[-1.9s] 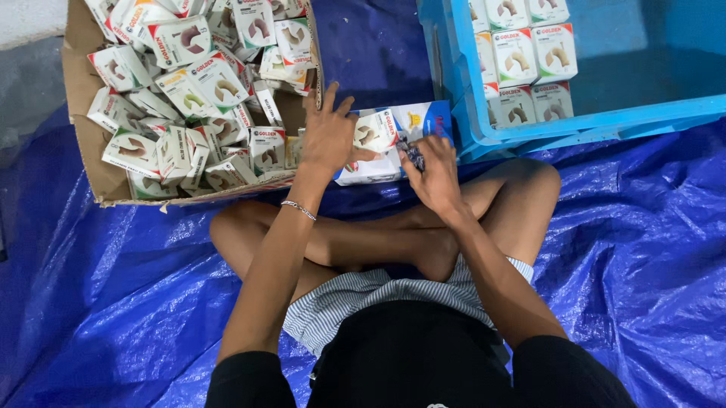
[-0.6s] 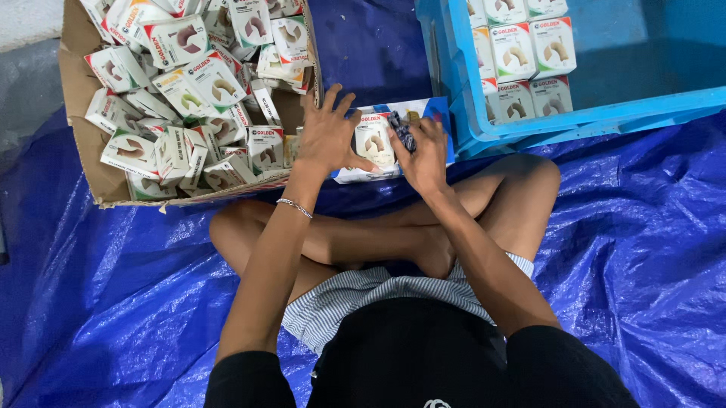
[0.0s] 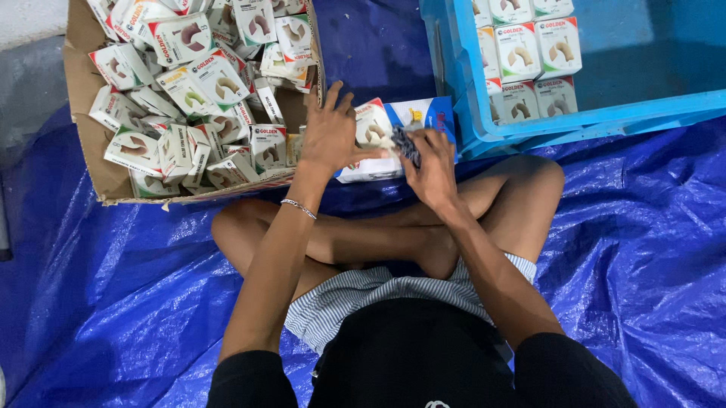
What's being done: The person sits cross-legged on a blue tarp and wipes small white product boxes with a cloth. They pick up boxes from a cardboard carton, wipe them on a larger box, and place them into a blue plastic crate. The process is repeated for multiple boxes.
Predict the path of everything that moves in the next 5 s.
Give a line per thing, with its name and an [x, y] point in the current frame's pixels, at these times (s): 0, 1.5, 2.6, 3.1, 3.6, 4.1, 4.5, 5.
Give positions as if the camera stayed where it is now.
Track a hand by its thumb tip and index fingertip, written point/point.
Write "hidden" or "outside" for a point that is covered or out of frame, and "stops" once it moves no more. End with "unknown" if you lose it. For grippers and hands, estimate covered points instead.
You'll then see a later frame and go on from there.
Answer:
dark patterned cloth: [405, 145] [410, 118] [370, 127] [392, 130] [414, 130] [411, 118] [395, 148] [410, 120]
small white product box: [373, 127] [377, 146] [372, 150] [378, 146] [382, 137] [380, 149] [373, 140] [380, 147]
left hand: [387, 156]/[353, 114] [386, 168]/[362, 118] [374, 169]/[352, 124] [370, 177]/[364, 115] [390, 150]/[364, 131] [377, 119]/[361, 113] [390, 140]/[358, 129] [372, 175]/[363, 121]
right hand: [401, 158]/[407, 138] [401, 119]/[410, 122] [373, 138]/[370, 122] [390, 138]/[382, 119] [402, 155]/[412, 115] [394, 124]/[408, 112] [382, 178]/[388, 126] [404, 122]/[415, 124]

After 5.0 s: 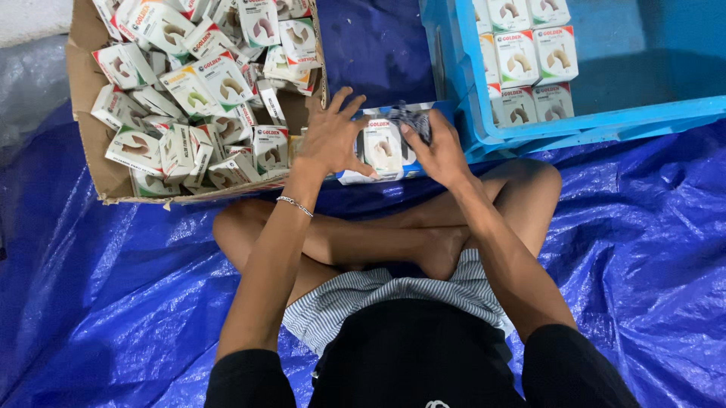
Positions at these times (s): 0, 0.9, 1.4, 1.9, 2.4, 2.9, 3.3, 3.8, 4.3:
dark patterned cloth: [414, 122] [379, 121] [391, 134] [385, 158] [409, 121] [409, 127] [404, 127] [396, 127] [396, 127]
small white product box: [383, 148] [383, 151] [382, 140] [381, 133] [383, 140] [378, 133] [386, 122] [478, 88] [550, 80]
left hand: [375, 177]/[367, 123] [378, 172]/[361, 129] [378, 171]/[368, 121] [376, 172]/[365, 120] [376, 171]/[363, 118] [365, 167]/[359, 107] [370, 163]/[368, 93] [460, 137]/[466, 46] [533, 121]/[522, 63]
right hand: [408, 124]/[419, 126] [380, 134]/[380, 117] [392, 145]/[400, 137] [382, 165]/[391, 159] [407, 128]/[413, 121] [401, 131]/[402, 119] [388, 172]/[414, 77] [494, 139]/[490, 41] [574, 110]/[550, 48]

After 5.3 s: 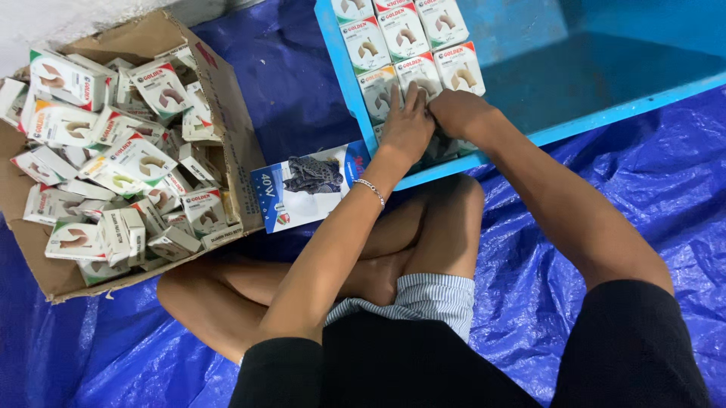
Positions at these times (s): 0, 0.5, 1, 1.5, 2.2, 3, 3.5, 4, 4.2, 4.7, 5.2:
small white product box: hidden hidden hidden hidden hidden [182, 220] [182, 193] [242, 190] [271, 193] [291, 205] [287, 202]
left hand: [417, 139]/[424, 119] [429, 141]/[421, 128] [311, 164]/[289, 154] [170, 221]/[152, 207] [122, 235]/[117, 237] [148, 187]/[164, 199] [189, 179]/[178, 219] [261, 225]/[221, 182] [271, 238]/[249, 198] [287, 226]/[278, 176] [294, 230]/[272, 178]
right hand: [446, 122]/[444, 117] [426, 136]/[440, 128] [304, 151]/[327, 154] [145, 219]/[150, 209] [88, 244]/[132, 223] [167, 209]/[172, 185] [183, 202]/[184, 186] [254, 179]/[261, 161] [270, 176]/[266, 157] [282, 184]/[282, 164] [319, 183]/[305, 168]

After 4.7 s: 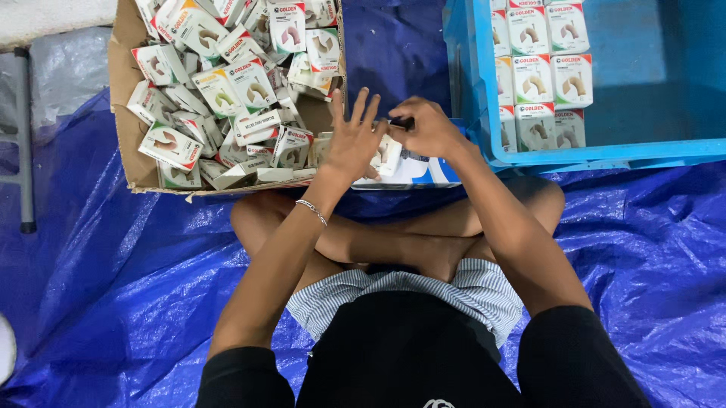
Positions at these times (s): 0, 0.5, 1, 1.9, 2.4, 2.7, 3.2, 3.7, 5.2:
dark patterned cloth: [402, 125] [409, 136] [408, 135] [390, 151] [390, 158] [386, 156] [395, 145] [385, 153] [406, 136]
right hand: [388, 130]/[390, 113] [414, 142]/[406, 124] [414, 135]/[406, 126] [399, 163]/[388, 140] [401, 165]/[386, 146] [390, 171]/[382, 157] [385, 149]/[384, 146] [379, 161]/[382, 162] [401, 141]/[406, 128]

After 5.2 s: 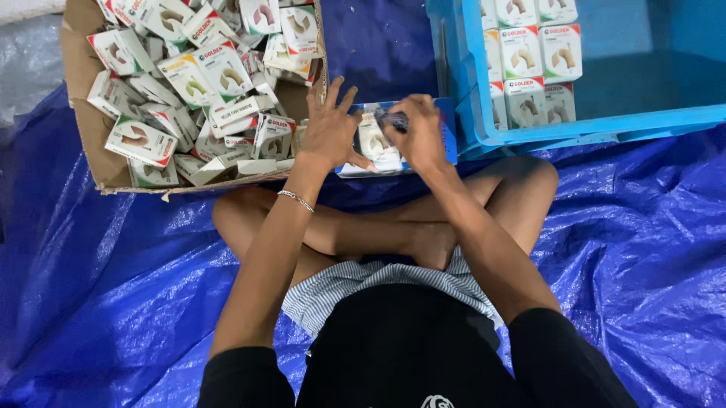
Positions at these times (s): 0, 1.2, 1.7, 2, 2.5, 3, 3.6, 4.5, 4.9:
dark patterned cloth: [392, 120] [396, 124] [398, 149] [405, 114] [417, 159] [409, 117] [414, 133] [416, 156] [411, 109]
left hand: [371, 167]/[360, 117] [370, 167]/[363, 115] [371, 166]/[362, 115] [374, 166]/[362, 114] [384, 166]/[351, 119] [385, 159]/[361, 118] [393, 148]/[358, 137] [380, 159]/[355, 129] [393, 159]/[354, 112]
right hand: [387, 126]/[392, 111] [389, 128]/[395, 117] [389, 153]/[396, 141] [401, 112]/[402, 104] [411, 152]/[412, 145] [396, 113]/[393, 108] [408, 124]/[407, 117] [409, 146]/[406, 142] [406, 101]/[407, 99]

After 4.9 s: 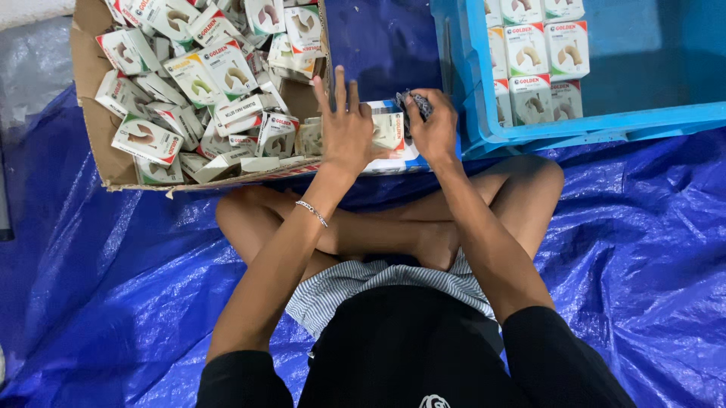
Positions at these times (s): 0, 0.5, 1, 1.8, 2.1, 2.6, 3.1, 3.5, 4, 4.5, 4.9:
dark patterned cloth: [415, 105] [420, 155] [417, 113] [414, 157] [430, 148] [422, 132] [420, 109] [389, 122] [397, 118] [397, 152] [380, 143]
small white product box: [386, 133] [385, 132] [385, 136] [387, 140] [393, 149] [387, 131] [384, 135] [383, 142] [386, 139] [386, 135] [382, 133]
left hand: [396, 156]/[358, 109] [391, 156]/[362, 114] [401, 145]/[364, 108] [386, 172]/[361, 121] [401, 140]/[364, 139] [394, 157]/[361, 126] [371, 170]/[370, 105] [378, 163]/[370, 98] [376, 164]/[371, 106] stops
right hand: [409, 97]/[411, 95] [410, 148]/[412, 147] [409, 108]/[411, 105] [397, 170]/[398, 136] [406, 155]/[405, 133] [399, 121]/[406, 120] [399, 95]/[407, 91] [371, 125]/[381, 113] [391, 117]/[391, 110] [386, 155]/[382, 146] [371, 147]/[370, 137]

